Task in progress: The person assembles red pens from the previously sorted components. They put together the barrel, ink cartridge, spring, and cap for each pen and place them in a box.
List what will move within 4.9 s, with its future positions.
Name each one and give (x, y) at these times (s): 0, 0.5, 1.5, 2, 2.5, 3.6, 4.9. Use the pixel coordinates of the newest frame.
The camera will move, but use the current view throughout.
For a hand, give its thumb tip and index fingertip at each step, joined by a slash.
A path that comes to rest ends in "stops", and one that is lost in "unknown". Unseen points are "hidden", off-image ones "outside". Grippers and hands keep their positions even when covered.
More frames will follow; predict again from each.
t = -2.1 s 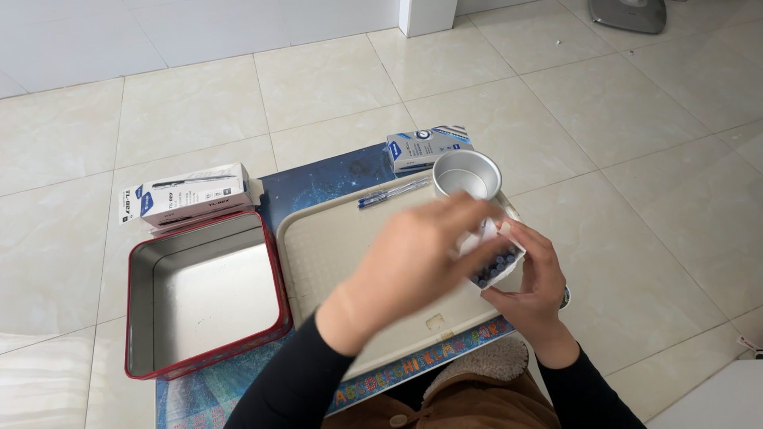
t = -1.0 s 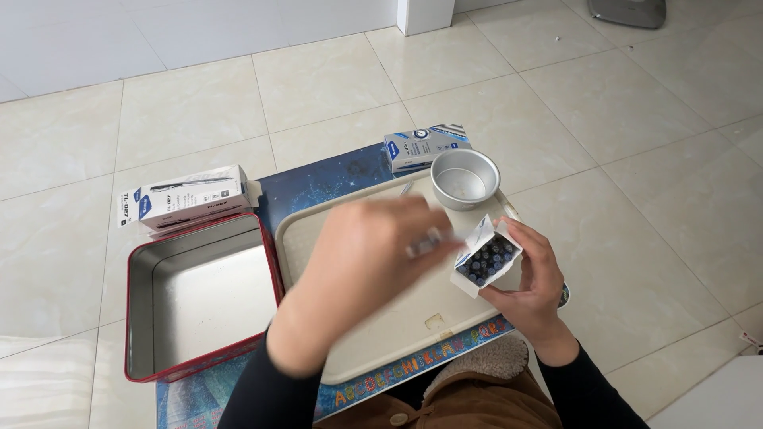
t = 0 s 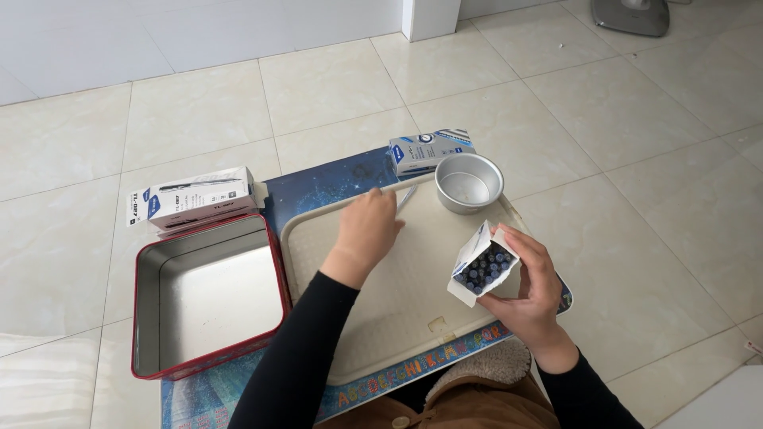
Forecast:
white box of blue pens: (486, 268) (487, 265) (479, 274) (436, 275) (442, 271) (406, 279) (399, 293)
blue ballpoint pen: (398, 207) (445, 144) (487, 233) (432, 218) hidden hidden hidden
left hand: (396, 224)/(387, 208) (415, 180)/(430, 145) (499, 239)/(498, 210) (443, 214)/(447, 202) (439, 224)/(442, 222) (388, 305)/(398, 272) (407, 282)/(396, 280)
right hand: (466, 280)/(508, 236) (466, 278)/(509, 235) (454, 294)/(490, 238) (427, 294)/(447, 212) (431, 294)/(460, 203) (390, 301)/(414, 274) (390, 315)/(417, 263)

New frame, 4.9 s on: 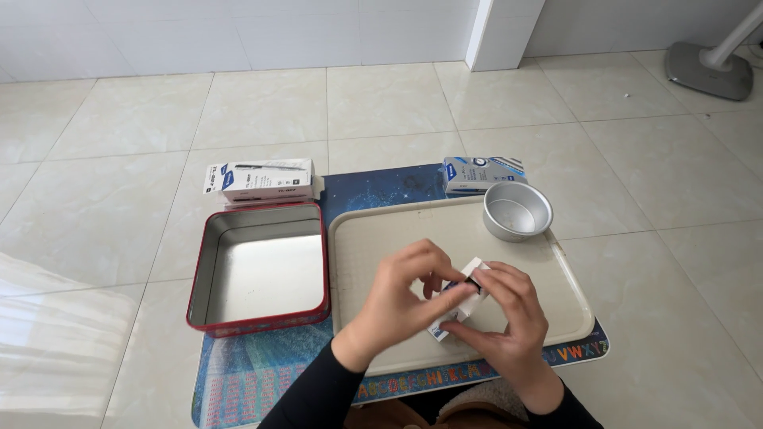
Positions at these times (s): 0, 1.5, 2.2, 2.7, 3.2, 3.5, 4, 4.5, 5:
white box of blue pens: (459, 300) (497, 161) (495, 174) (467, 175) stops
white TL-027 box of black pens: (263, 179) (263, 179) (263, 179) (288, 182) (285, 183) (288, 219) (257, 225) (214, 219) (193, 175)
bunch of clear black pens: hidden hidden hidden hidden hidden hidden hidden (262, 294) (268, 266)
left hand: (473, 290)/(462, 286) (432, 255)/(430, 242) (467, 156)/(443, 180) (275, 216)/(266, 177) (296, 214)/(279, 177) (294, 239)/(258, 181) (253, 260)/(249, 255) (213, 286)/(229, 277) (270, 277)/(207, 234)
right hand: (442, 322)/(480, 276) (537, 152)/(532, 176) (524, 164)/(518, 181) (614, 191)/(620, 177) (435, 220)/(429, 186) (335, 196)/(329, 207) (281, 197)/(296, 194) (211, 179)/(228, 172) (183, 146)/(199, 136)

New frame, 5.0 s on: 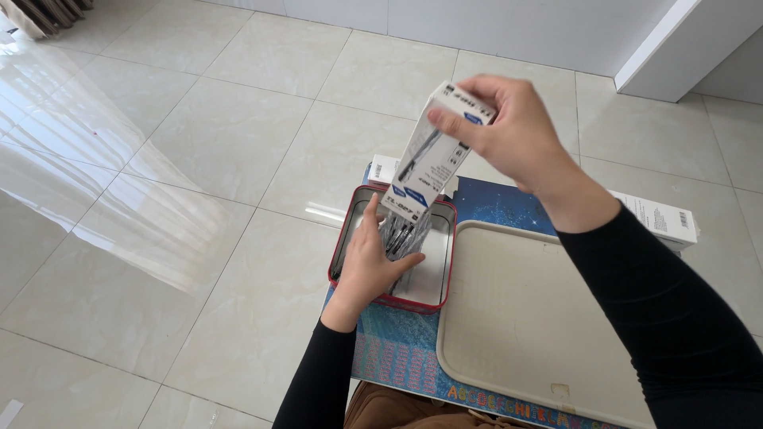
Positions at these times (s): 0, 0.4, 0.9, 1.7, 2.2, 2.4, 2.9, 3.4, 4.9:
white TL-027 box of black pens: (436, 150) (510, 112) (698, 162) (701, 196) stops
bunch of clear black pens: (403, 238) (425, 246) stops
clear pen barrel: hidden hidden hidden hidden hidden hidden (421, 233) (430, 235) (590, 266)
left hand: (421, 256)/(375, 194) (417, 245)/(377, 205) (419, 229)/(406, 203) (428, 300)/(392, 206) (376, 246)/(379, 240) (387, 240)/(374, 242) (410, 244)/(401, 245) (406, 247)/(400, 250) (544, 258)/(552, 246)
right hand: (429, 117)/(437, 108) (557, 22)/(542, 41) outside/(746, 138) (755, 237)/outside (686, 280)/(704, 254) (664, 281)/(669, 258) (562, 308)/(557, 286) (578, 305)/(573, 288) (581, 268)/(573, 255)

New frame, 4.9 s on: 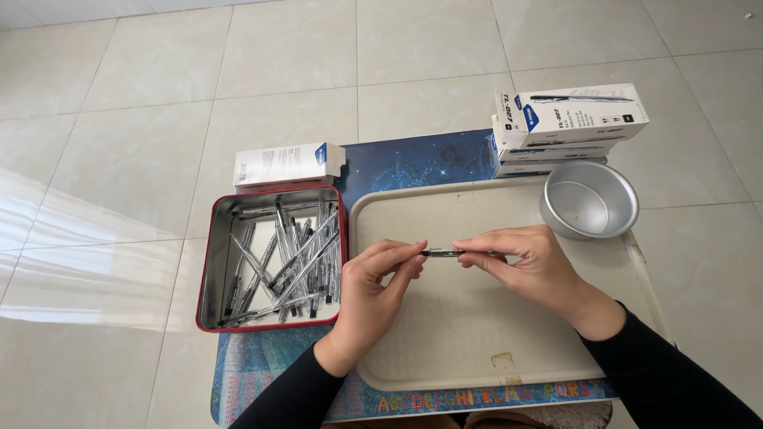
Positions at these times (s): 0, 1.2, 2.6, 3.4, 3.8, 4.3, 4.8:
clear pen barrel: (471, 253) (467, 242) (479, 289) (484, 334) (596, 209) (602, 277) (604, 258)
black pen clicker with clip: (434, 253) (419, 244) (363, 212) stops
thin ink refill: hidden hidden hidden (422, 321) (407, 309) (419, 320) (414, 312)
left hand: (420, 259)/(425, 243) (402, 249)/(404, 252) (427, 312)/(444, 304) (405, 337)/(414, 312) (391, 324)/(396, 303) (399, 338)/(402, 325) (275, 264)/(271, 251)
right hand: (467, 254)/(452, 245) (461, 241)/(445, 238) (481, 287)/(460, 289) (480, 334)/(471, 329) (583, 220)/(593, 193) (597, 287)/(612, 282) unknown

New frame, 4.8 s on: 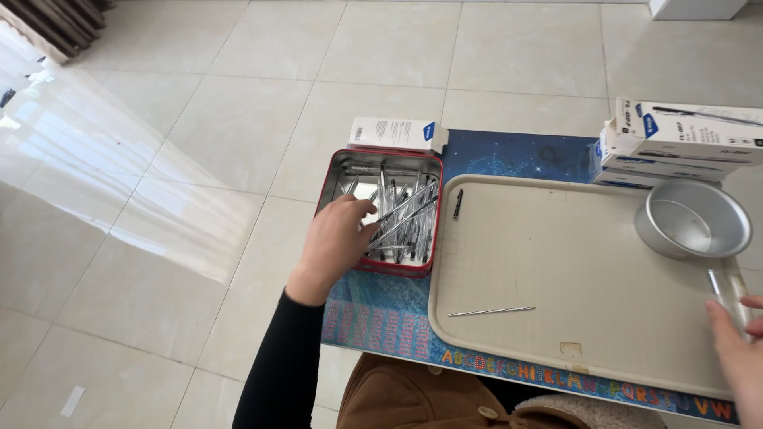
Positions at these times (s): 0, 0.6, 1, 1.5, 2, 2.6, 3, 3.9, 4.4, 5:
clear pen barrel: (393, 212) (496, 278) (569, 296) (565, 300) (569, 299) (606, 295) (594, 272) (640, 278) (701, 327) (685, 299)
black pen clicker with clip: hidden hidden (524, 281) (524, 289) (513, 285) (483, 201) (460, 189) stops
thin ink refill: hidden hidden hidden hidden hidden hidden hidden (480, 300) (502, 298) (491, 304)
left hand: (375, 224)/(373, 213) (503, 283)/(511, 268) (506, 283)/(512, 281) (513, 295)/(520, 278) (495, 277)/(493, 293) (471, 222)/(482, 213) (520, 288)/(536, 268) (456, 298)/(460, 296) (471, 307)/(468, 305) (415, 222)/(400, 214)

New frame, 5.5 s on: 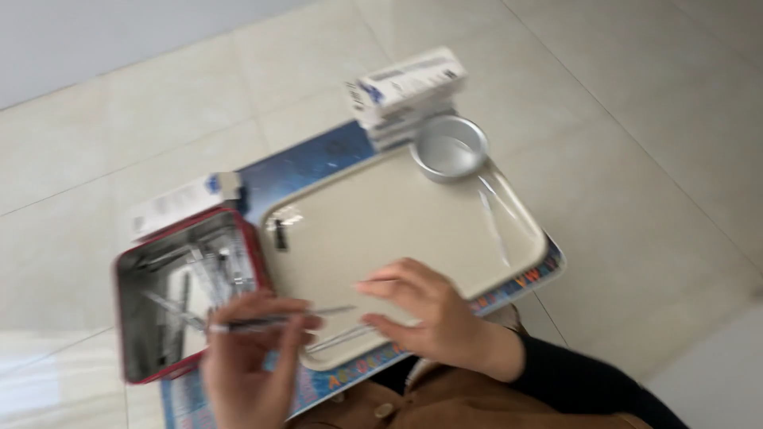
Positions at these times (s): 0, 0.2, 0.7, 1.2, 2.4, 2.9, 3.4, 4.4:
clear pen barrel: (292, 317) (348, 299) (361, 301) (374, 299) (373, 300) (380, 292) (377, 289) (377, 260)
black pen clicker with clip: (236, 327) (316, 298) (328, 313) (345, 311) (341, 310) (319, 314) (277, 298) (265, 257)
left hand: (293, 315)/(257, 299) (352, 309)/(347, 304) (360, 303)/(351, 290) (339, 314)/(335, 304) (327, 307)/(334, 314) (296, 317)/(299, 314) (251, 293)/(259, 290) (333, 302)/(339, 267)
right hand: (364, 315)/(360, 289) (361, 311)/(344, 288) (371, 305)/(351, 302) (374, 304)/(356, 300) (370, 303)/(353, 299) (381, 297)/(364, 295) (380, 297)/(361, 292) (373, 269)/(361, 274)

